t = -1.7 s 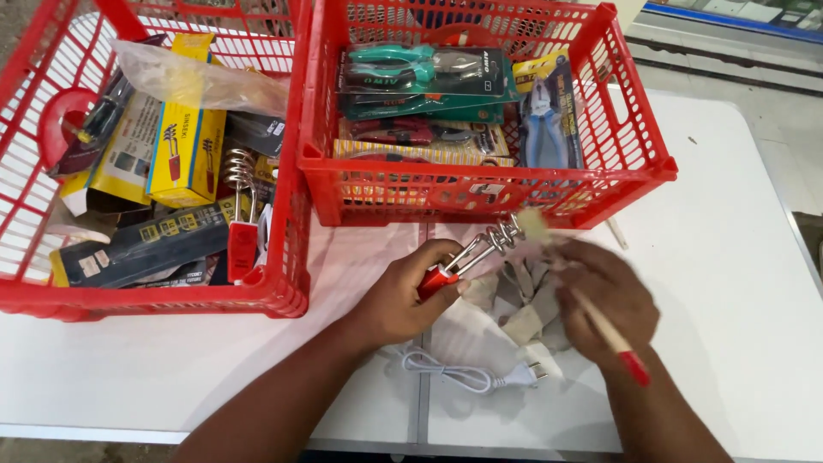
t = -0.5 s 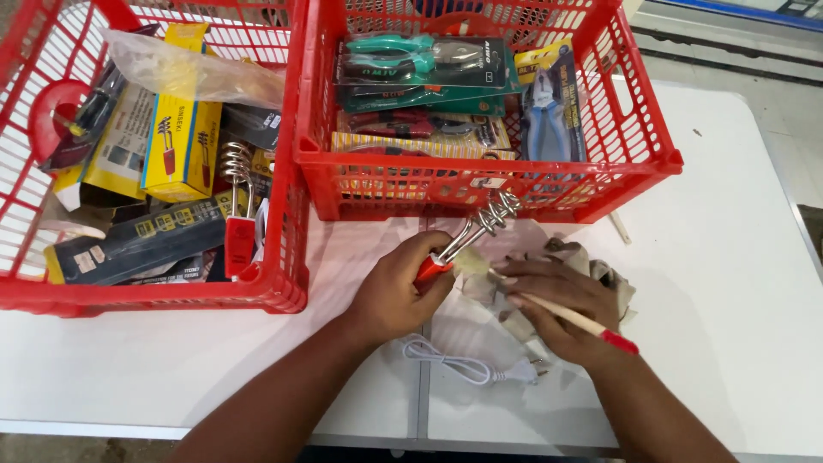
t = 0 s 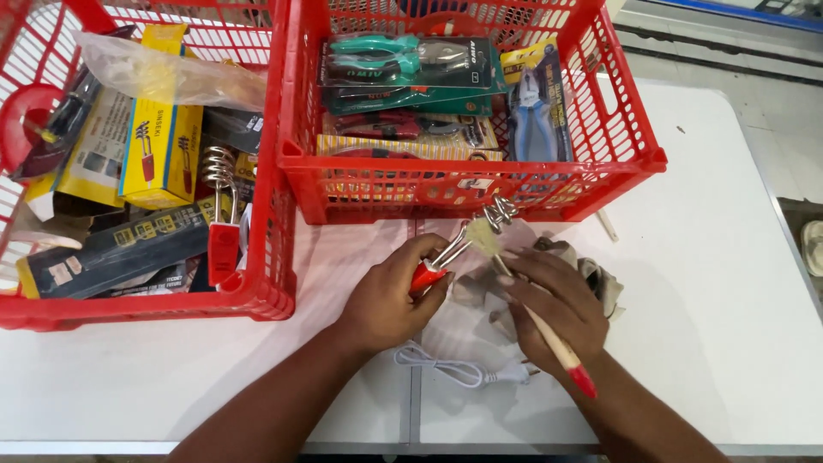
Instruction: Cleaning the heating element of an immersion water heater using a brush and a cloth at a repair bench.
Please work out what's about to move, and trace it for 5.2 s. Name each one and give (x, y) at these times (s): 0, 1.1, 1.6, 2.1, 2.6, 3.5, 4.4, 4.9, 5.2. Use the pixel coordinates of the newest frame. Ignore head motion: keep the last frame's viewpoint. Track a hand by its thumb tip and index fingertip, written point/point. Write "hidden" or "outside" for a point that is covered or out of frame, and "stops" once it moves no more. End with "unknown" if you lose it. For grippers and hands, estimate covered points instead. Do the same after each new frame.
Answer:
wooden paintbrush with red tip: (534, 313) (526, 304) (523, 299) (526, 296) (586, 271) (523, 302) (526, 302) (512, 327) (517, 325)
left hand: (444, 284)/(444, 242) (444, 282)/(450, 244) (445, 282)/(448, 236) (445, 289)/(435, 236) (437, 258)/(445, 261) (429, 250)/(455, 260) (431, 255)/(449, 265) stops
right hand: (510, 293)/(500, 287) (510, 287)/(493, 282) (506, 285)/(490, 276) (488, 288)/(482, 276) (564, 265)/(577, 252) (508, 290)/(499, 272) (506, 288)/(498, 271) (486, 310)/(470, 299) (490, 310)/(478, 298)

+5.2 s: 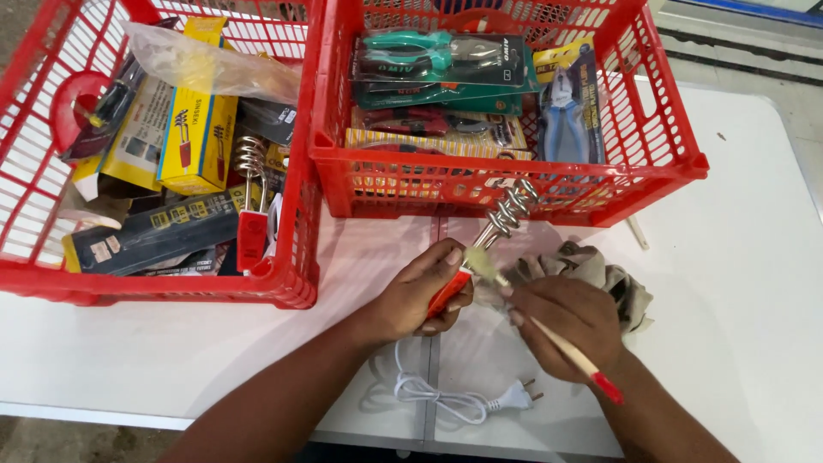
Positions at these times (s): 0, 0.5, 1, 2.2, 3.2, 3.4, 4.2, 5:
wooden paintbrush with red tip: (543, 328) (551, 324) (548, 327) (548, 341) (543, 338) (543, 341) stops
left hand: (455, 253)/(469, 266) (453, 249)/(470, 261) (458, 258)/(471, 269) (452, 257)/(478, 260) (464, 267)/(470, 270) (463, 267)/(465, 272) (462, 270)/(463, 275) (474, 280)/(468, 274)
right hand: (514, 310)/(502, 298) (526, 307)/(512, 290) (524, 306)/(510, 284) (507, 331)/(496, 313) stops

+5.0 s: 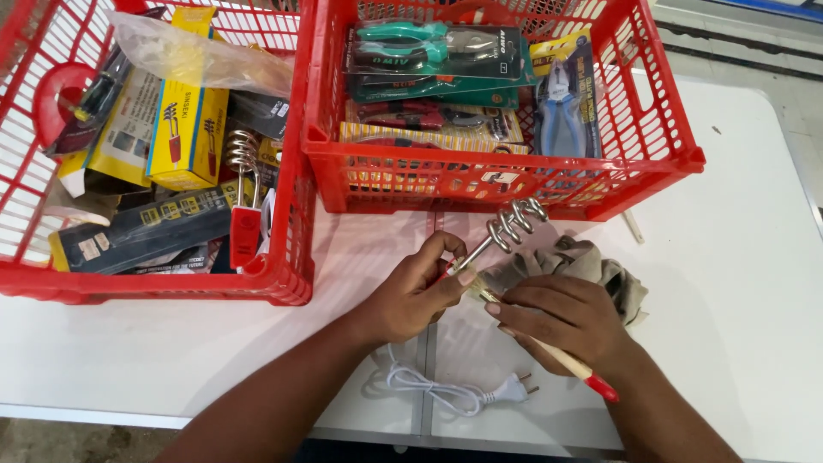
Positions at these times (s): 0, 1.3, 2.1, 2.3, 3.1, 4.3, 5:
immersion heater with red handle and white cord: (471, 257) (479, 262) (482, 263) (482, 265) (485, 262) (470, 257) (450, 243)
wooden paintbrush with red tip: (539, 340) (540, 345) (532, 345) (530, 344) (540, 339) (574, 346) (537, 349)
left hand: (470, 275)/(464, 269) (446, 255)/(468, 255) (466, 281)/(480, 267) (461, 272)/(481, 268) (457, 266)/(475, 264) (441, 245)/(465, 263) (440, 250)/(459, 262)
right hand: (503, 320)/(492, 309) (514, 339)/(495, 330) (500, 334)/(487, 323) (499, 335)/(487, 323) (510, 328)/(494, 315) (544, 336)/(540, 311) (508, 345)/(499, 322)

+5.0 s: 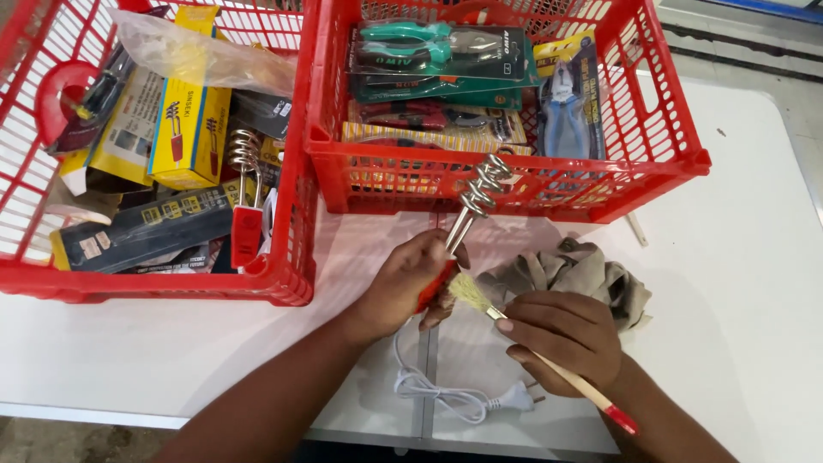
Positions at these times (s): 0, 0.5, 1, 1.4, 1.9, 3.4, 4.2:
immersion heater with red handle and white cord: (453, 244) (458, 249) (455, 245) (452, 245) (451, 258) (414, 261) (428, 248)
wooden paintbrush with red tip: (540, 352) (519, 361) (514, 341) (499, 366) (532, 332) (499, 358) (486, 274)
left hand: (443, 252)/(462, 264) (445, 239)/(480, 269) (443, 233)/(455, 255) (442, 231)/(473, 263) (444, 238)/(466, 276) (421, 232)/(422, 264) (448, 255)/(443, 223)
right hand: (511, 348)/(503, 325) (481, 354)/(475, 331) (489, 334)/(479, 318) (469, 371)/(457, 345) (501, 330)/(492, 310) (475, 375)/(452, 352) (480, 293)/(494, 243)

